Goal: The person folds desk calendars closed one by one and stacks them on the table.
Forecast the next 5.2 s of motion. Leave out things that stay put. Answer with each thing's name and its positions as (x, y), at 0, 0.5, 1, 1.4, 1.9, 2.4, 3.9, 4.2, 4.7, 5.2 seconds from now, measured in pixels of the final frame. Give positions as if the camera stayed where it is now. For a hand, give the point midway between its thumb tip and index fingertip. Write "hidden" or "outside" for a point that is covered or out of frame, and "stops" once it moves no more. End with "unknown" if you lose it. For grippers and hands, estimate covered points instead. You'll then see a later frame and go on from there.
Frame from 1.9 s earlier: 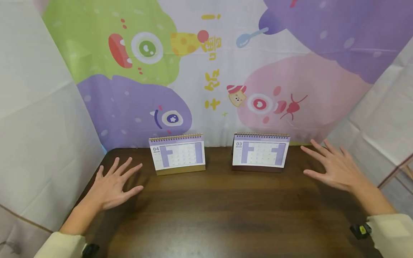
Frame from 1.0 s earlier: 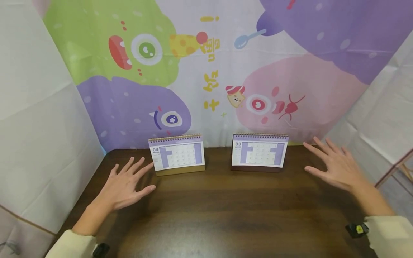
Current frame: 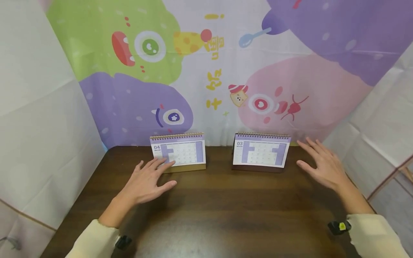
left hand: (175, 169) (183, 168) (193, 166) (202, 165) (206, 161) (214, 160) (221, 153) (222, 152) (224, 150) (228, 149)
right hand: (290, 150) (288, 146) (289, 143) (287, 141) (287, 141) (287, 138) stops

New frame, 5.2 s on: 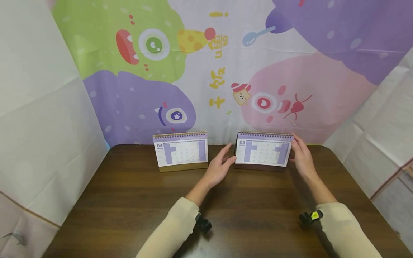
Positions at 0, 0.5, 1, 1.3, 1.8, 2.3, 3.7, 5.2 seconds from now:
right hand: (288, 136) (287, 138) (286, 138) (286, 138) (287, 139) (286, 142) (286, 143) (285, 151)

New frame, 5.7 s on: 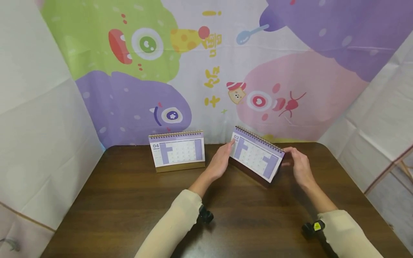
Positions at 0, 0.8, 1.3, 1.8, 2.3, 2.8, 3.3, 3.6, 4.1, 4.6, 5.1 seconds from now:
left hand: (229, 142) (232, 144) (234, 142) (234, 142) (239, 138) (248, 138) (254, 139) stops
right hand: (280, 148) (281, 149) (280, 152) (279, 153) (283, 155) (288, 159) (287, 164) (286, 165) (286, 166) (288, 164) (280, 163)

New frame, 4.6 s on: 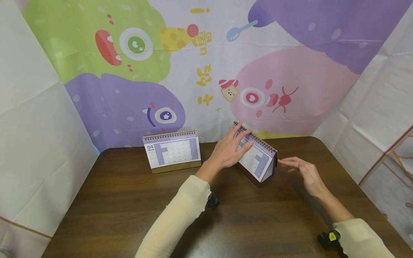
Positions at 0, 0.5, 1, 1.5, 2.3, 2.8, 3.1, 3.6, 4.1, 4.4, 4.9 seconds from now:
right hand: (283, 160) (276, 159) (271, 158) (271, 158) (271, 157) (275, 156) (276, 156) (278, 149) (281, 143) (283, 138) (284, 134)

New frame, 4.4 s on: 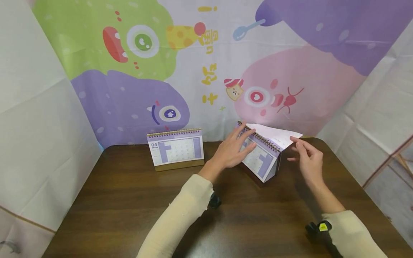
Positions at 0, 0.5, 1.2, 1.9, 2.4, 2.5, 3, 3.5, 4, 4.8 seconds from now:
left hand: (251, 137) (251, 137) (251, 137) (243, 128) (221, 110) (219, 110) (218, 117) (216, 124) (221, 127) (236, 134)
right hand: (287, 139) (289, 134) (282, 134) (279, 140) (274, 147) (272, 150) (266, 157) (266, 160) (268, 165) (276, 157)

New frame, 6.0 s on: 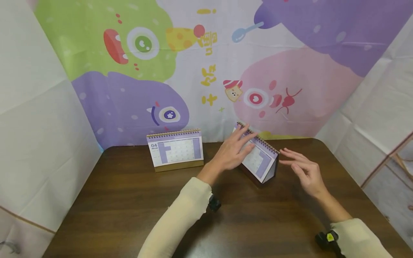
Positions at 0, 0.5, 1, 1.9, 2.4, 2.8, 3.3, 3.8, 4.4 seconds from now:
right hand: (280, 161) (281, 160) (283, 160) (281, 160) (284, 156) (290, 150) (294, 142) (290, 140) (290, 135)

